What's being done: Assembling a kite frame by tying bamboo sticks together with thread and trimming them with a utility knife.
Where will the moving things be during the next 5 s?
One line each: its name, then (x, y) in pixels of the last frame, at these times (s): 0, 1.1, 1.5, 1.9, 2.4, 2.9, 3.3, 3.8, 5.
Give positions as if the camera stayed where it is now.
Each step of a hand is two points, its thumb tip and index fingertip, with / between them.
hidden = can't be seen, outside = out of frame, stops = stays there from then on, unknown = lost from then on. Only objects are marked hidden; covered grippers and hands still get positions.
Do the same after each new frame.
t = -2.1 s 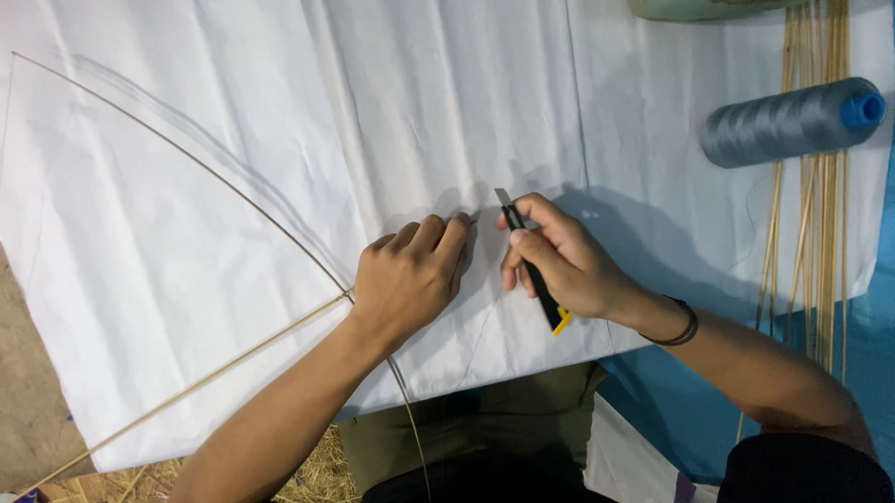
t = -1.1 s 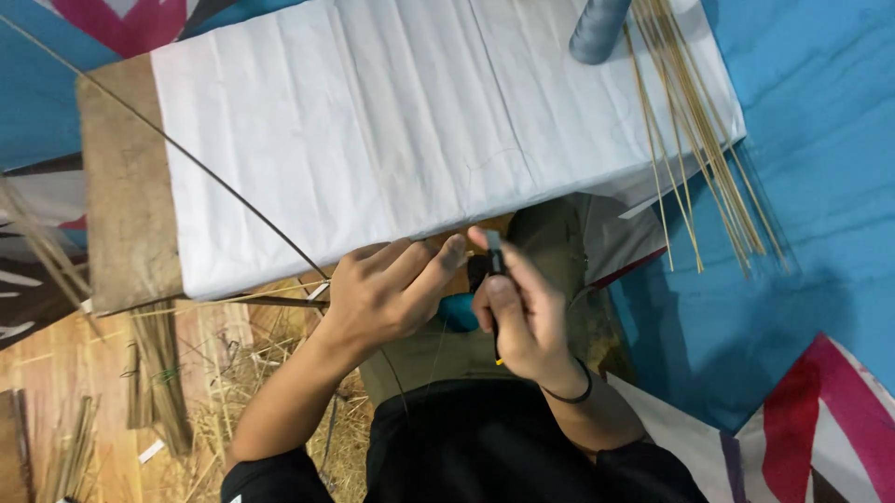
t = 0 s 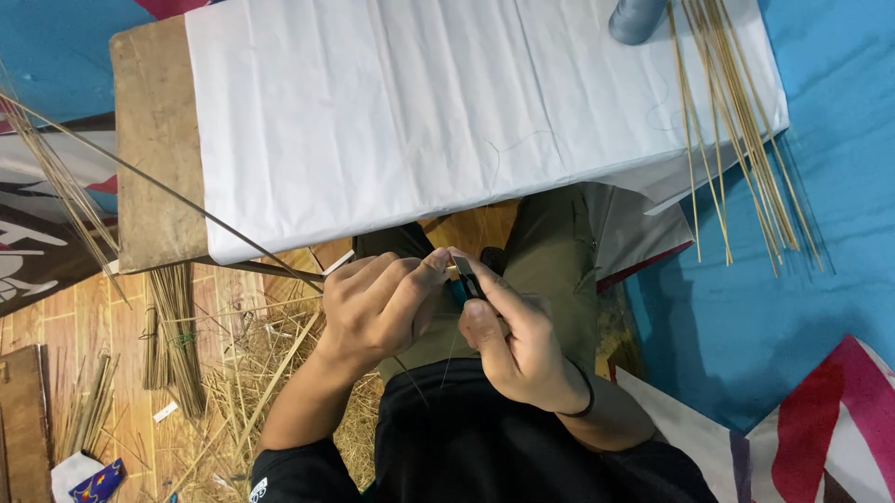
bamboo kite frame: (308, 278) (298, 284) (307, 285) (287, 275) (305, 293) (283, 282) (300, 291) (279, 281) (298, 289)
black and yellow utility knife: (475, 296) (481, 277) (500, 270) (493, 268) (489, 264) stops
left hand: (436, 270)/(442, 261) (430, 259)/(434, 261) (435, 253)/(441, 259) (417, 245)/(420, 256) (423, 248)/(438, 253) (410, 248)/(422, 256) (420, 248)/(432, 261) (406, 243)/(415, 256) (414, 242)/(430, 255)
right hand: (478, 303)/(458, 254) (485, 284)/(464, 244) (500, 276)/(481, 235) (493, 275)/(471, 237) (495, 275)/(472, 227) (484, 276)/(459, 234) (488, 277)/(460, 232) (480, 277)/(456, 236) (483, 270)/(459, 225)

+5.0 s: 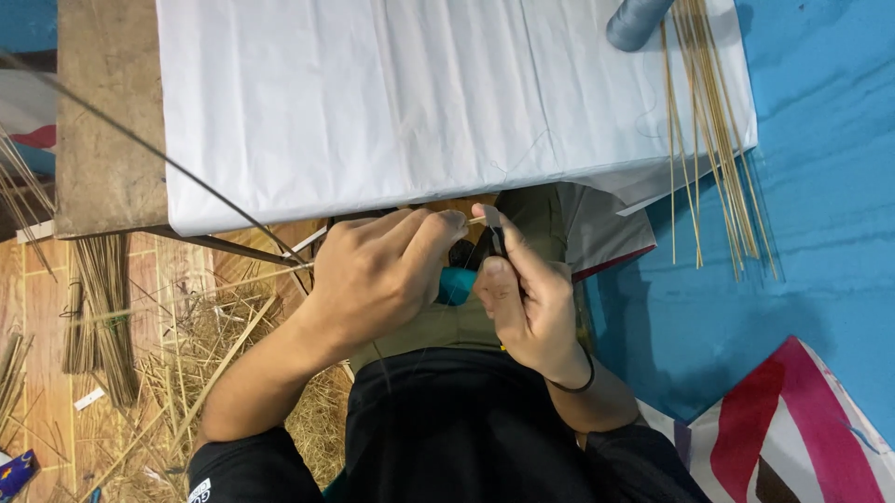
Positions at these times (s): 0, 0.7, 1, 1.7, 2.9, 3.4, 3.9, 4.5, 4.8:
bamboo kite frame: (303, 265) (284, 225) (306, 248) (286, 249) (303, 263) (305, 254) (305, 260) (305, 261) (305, 268)
black and yellow utility knife: (499, 251) (503, 266) (506, 260) (504, 283) (470, 297) (457, 306) (458, 304) (455, 300) (462, 299)
left hand: (434, 224)/(446, 239) (438, 223)/(444, 240) (446, 228)/(461, 237) (412, 239)/(412, 245) (424, 252)/(427, 254) (415, 279)/(421, 270) (413, 281)/(420, 268) (417, 277)/(421, 270) (424, 275)/(426, 262)
right hand: (500, 258)/(478, 210) (507, 271)/(486, 222) (512, 265)/(490, 216) (505, 298)/(483, 229) (472, 276)/(441, 254) (455, 313)/(428, 280) (459, 314)/(435, 273) (458, 309)/(440, 259) (468, 307)/(440, 263)

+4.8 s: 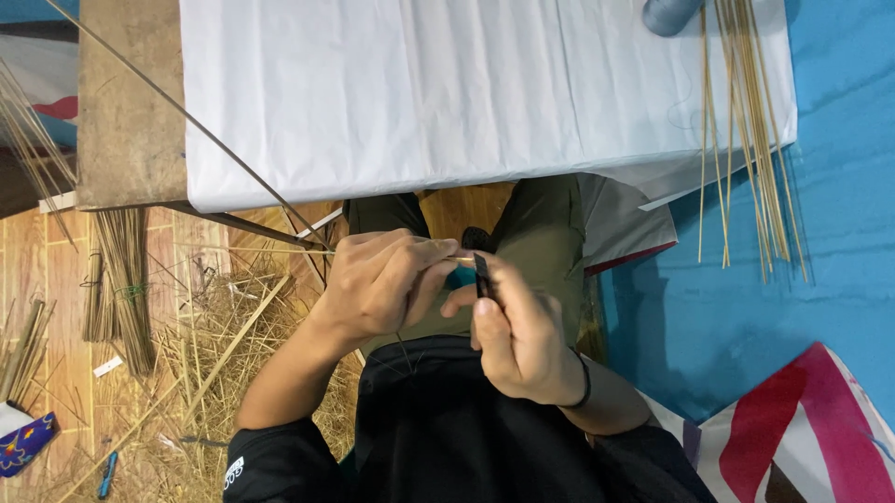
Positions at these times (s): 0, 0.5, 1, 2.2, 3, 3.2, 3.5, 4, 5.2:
bamboo kite frame: (326, 250) (306, 246) (279, 239) (296, 172) (405, 157) (379, 187) (372, 201) stops
black and yellow utility knife: (484, 289) (493, 273) (477, 260) (532, 214) (584, 220) (568, 245) (541, 266) (505, 298) (503, 307)
left hand: (447, 262)/(449, 249) (442, 220)/(444, 230) (413, 195)/(408, 222) (429, 135)/(438, 147) (552, 155)/(548, 153) (530, 188)/(518, 192) (493, 238)/(497, 228) (454, 262)/(464, 243) (449, 257)/(460, 255)
right hand: (490, 298)/(462, 251) (494, 257)/(470, 234) (474, 235)/(448, 232) (539, 187)/(517, 166) (592, 199)/(571, 179) (573, 225)/(552, 194) (546, 273)/(526, 223) (506, 321)/(503, 260) (503, 331)/(498, 271)

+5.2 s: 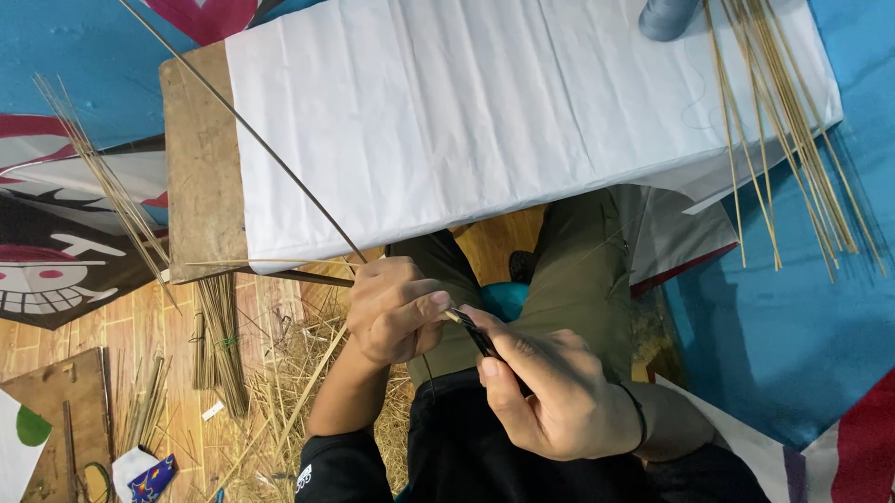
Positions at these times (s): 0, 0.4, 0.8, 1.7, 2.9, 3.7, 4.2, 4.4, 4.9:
bamboo kite frame: (364, 261) (363, 261) (364, 261) (365, 259) (366, 260) (356, 268) (400, 241) (390, 272) (357, 299)
black and yellow utility knife: (485, 344) (485, 343) (486, 341) (487, 339) (489, 340) (507, 329) (587, 271) (554, 280) (514, 284)
left hand: (436, 300)/(443, 299) (438, 301)/(444, 298) (441, 305)/(447, 294) (441, 303)/(447, 290) (440, 301)/(448, 288) (449, 308)/(466, 278) (570, 218)/(557, 219) (507, 244)/(500, 257) (458, 260)/(462, 284)
right hand: (489, 367)/(475, 310) (490, 366)/(477, 309) (489, 363)/(475, 308) (492, 362)/(478, 307) (496, 362)/(482, 308) (511, 350)/(489, 313) (599, 257)/(582, 261) (556, 268)/(526, 263) (518, 286)/(490, 264)

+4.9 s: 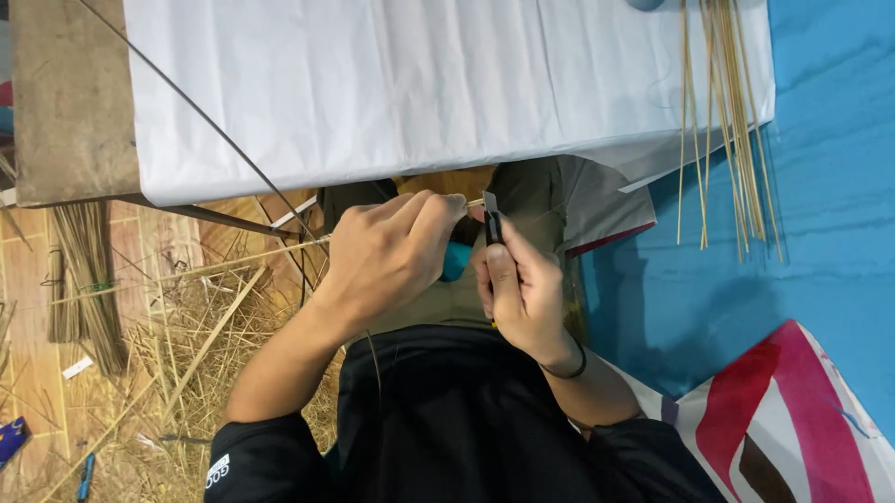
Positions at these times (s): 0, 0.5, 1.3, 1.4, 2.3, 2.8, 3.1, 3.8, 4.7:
bamboo kite frame: (315, 242) (312, 234) (296, 229) (286, 217) (301, 236) (275, 185) (285, 191) (297, 200) (289, 232)
black and yellow utility knife: (494, 240) (497, 230) (489, 223) (489, 224) (486, 217) (494, 217) (492, 217) (495, 217) (479, 243)
left hand: (440, 206)/(441, 234) (446, 193)/(450, 208) (424, 188)/(431, 209) (414, 181)/(428, 202) (432, 178)/(436, 197) (419, 160)/(427, 188) (419, 165)/(431, 192) (432, 170)/(435, 198) (418, 185)/(421, 207)
right hand: (500, 242)/(468, 216) (507, 236)/(474, 207) (495, 231)/(466, 197) (499, 232)/(468, 203) (490, 223)/(464, 184) (503, 223)/(472, 190) (497, 226)/(469, 192) (498, 218)/(465, 189) (484, 261)/(473, 190)

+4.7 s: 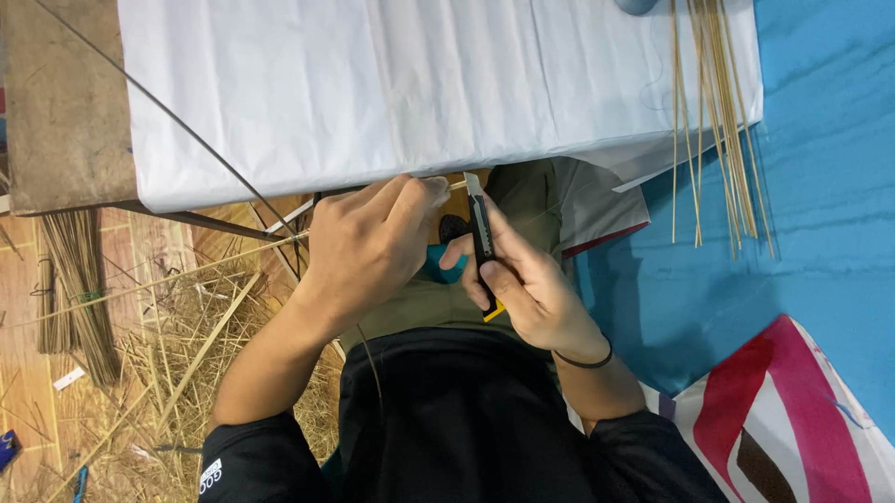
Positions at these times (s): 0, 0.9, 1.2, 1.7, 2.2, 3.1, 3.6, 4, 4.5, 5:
bamboo kite frame: (295, 236) (261, 244) (294, 254) (307, 248) (309, 250) (307, 250) (296, 263) (297, 257) (313, 257) (300, 240)
black and yellow utility knife: (482, 243) (561, 238) (490, 256) (479, 265) (468, 270) (462, 273) (469, 263) (486, 254) (494, 243) (496, 237)
left hand: (422, 187)/(425, 208) (385, 192)/(385, 210) (426, 222)/(425, 233) (426, 234)/(426, 236) (425, 243)/(427, 243) (421, 240)/(423, 240) (424, 226)/(429, 239) (433, 218)/(438, 229) (428, 212)/(449, 222) (428, 203)/(450, 213)
right hand: (488, 261)/(476, 192) (571, 236)/(558, 194) (493, 265)/(469, 221) (489, 286)/(471, 226) (477, 290)/(468, 230) (469, 292)/(461, 235) (485, 284)/(473, 224) (503, 277)/(494, 219) (506, 265)/(502, 207) (510, 263)/(504, 204)

